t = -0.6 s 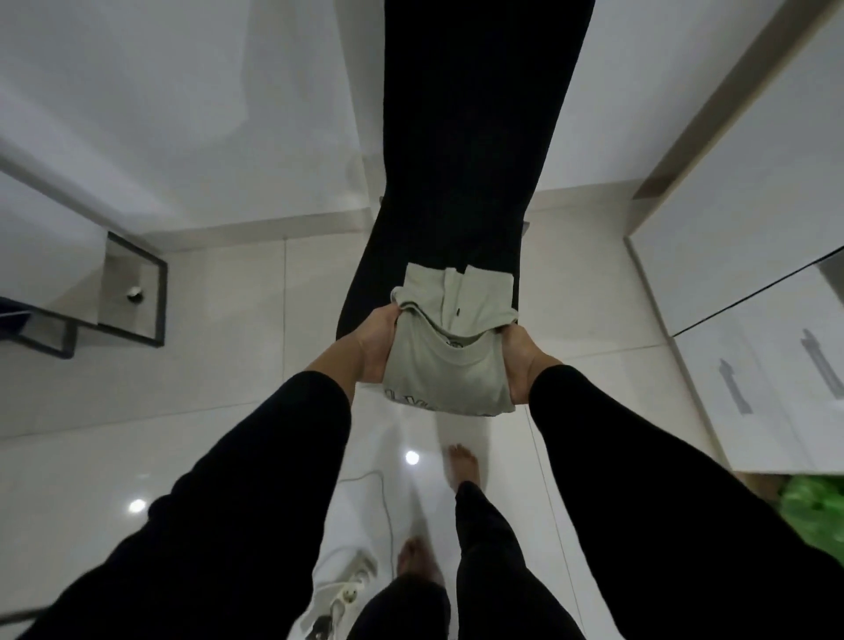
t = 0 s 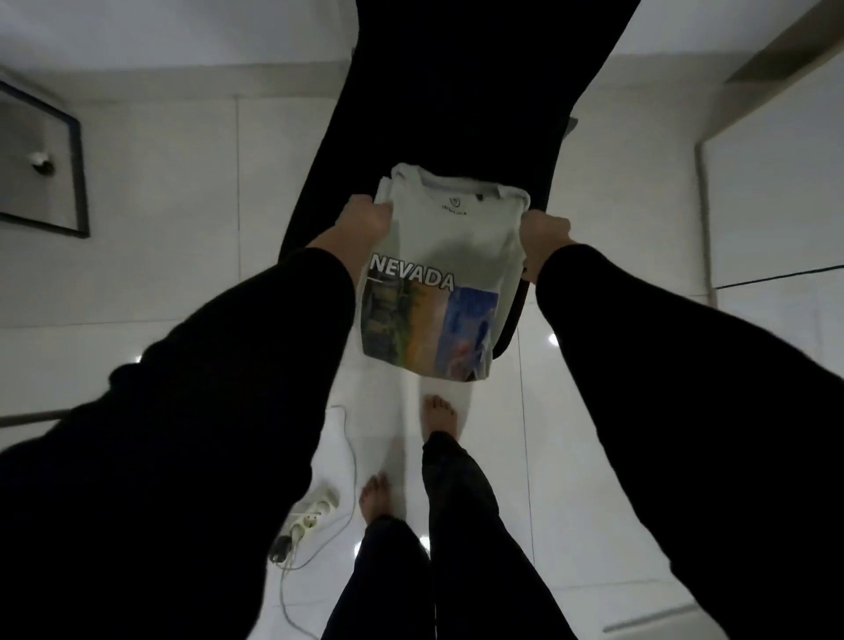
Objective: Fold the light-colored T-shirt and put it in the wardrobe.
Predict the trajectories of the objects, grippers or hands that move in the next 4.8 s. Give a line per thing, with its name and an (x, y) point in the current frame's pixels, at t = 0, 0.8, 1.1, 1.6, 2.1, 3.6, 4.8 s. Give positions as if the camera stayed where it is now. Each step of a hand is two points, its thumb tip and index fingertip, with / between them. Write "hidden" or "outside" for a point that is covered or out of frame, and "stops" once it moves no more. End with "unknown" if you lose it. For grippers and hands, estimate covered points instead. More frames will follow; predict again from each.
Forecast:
pale green printed T-shirt: (439, 274) (441, 271) (422, 272) (741, 203) hidden outside outside
left hand: (391, 202)/(371, 208) (409, 355)/(386, 349) (374, 336)/(372, 339) (481, 338)/(528, 224) unknown
right hand: (527, 220)/(525, 221) (454, 247)/(484, 262) (454, 233)/(443, 233) outside unknown

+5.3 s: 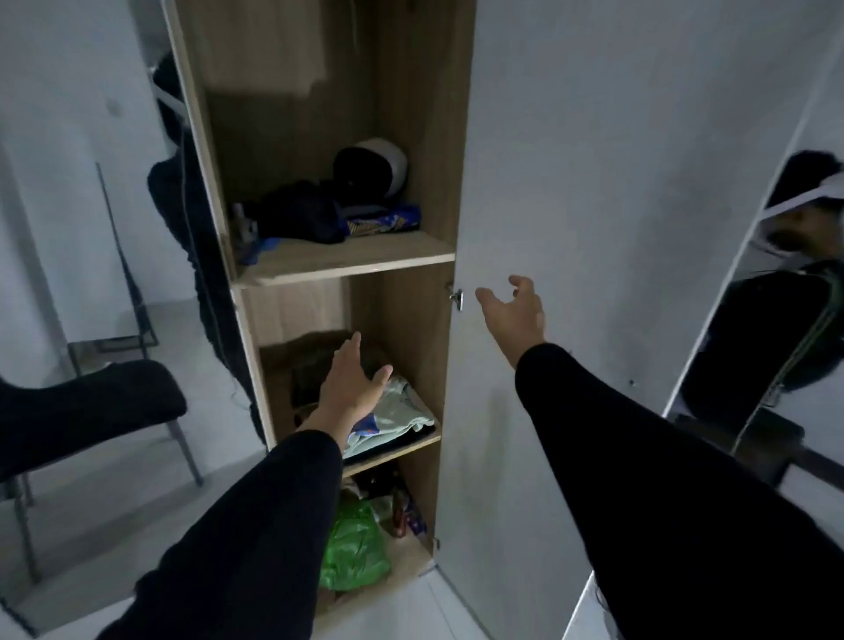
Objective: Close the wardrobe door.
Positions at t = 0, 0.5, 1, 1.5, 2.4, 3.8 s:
white wardrobe door: (607, 264) (607, 264) (639, 197) (627, 225) (458, 301) (380, 206)
left hand: (388, 364)/(354, 331) (623, 334)/(560, 272) (742, 311)/(659, 236) (730, 308)/(654, 241) (422, 345)/(395, 268) (255, 290)/(216, 230)
right hand: (482, 285)/(510, 274) (699, 199)/(751, 146) (763, 174)/(817, 118) (768, 172)/(807, 120) (416, 208)/(421, 138) (288, 239)/(269, 189)

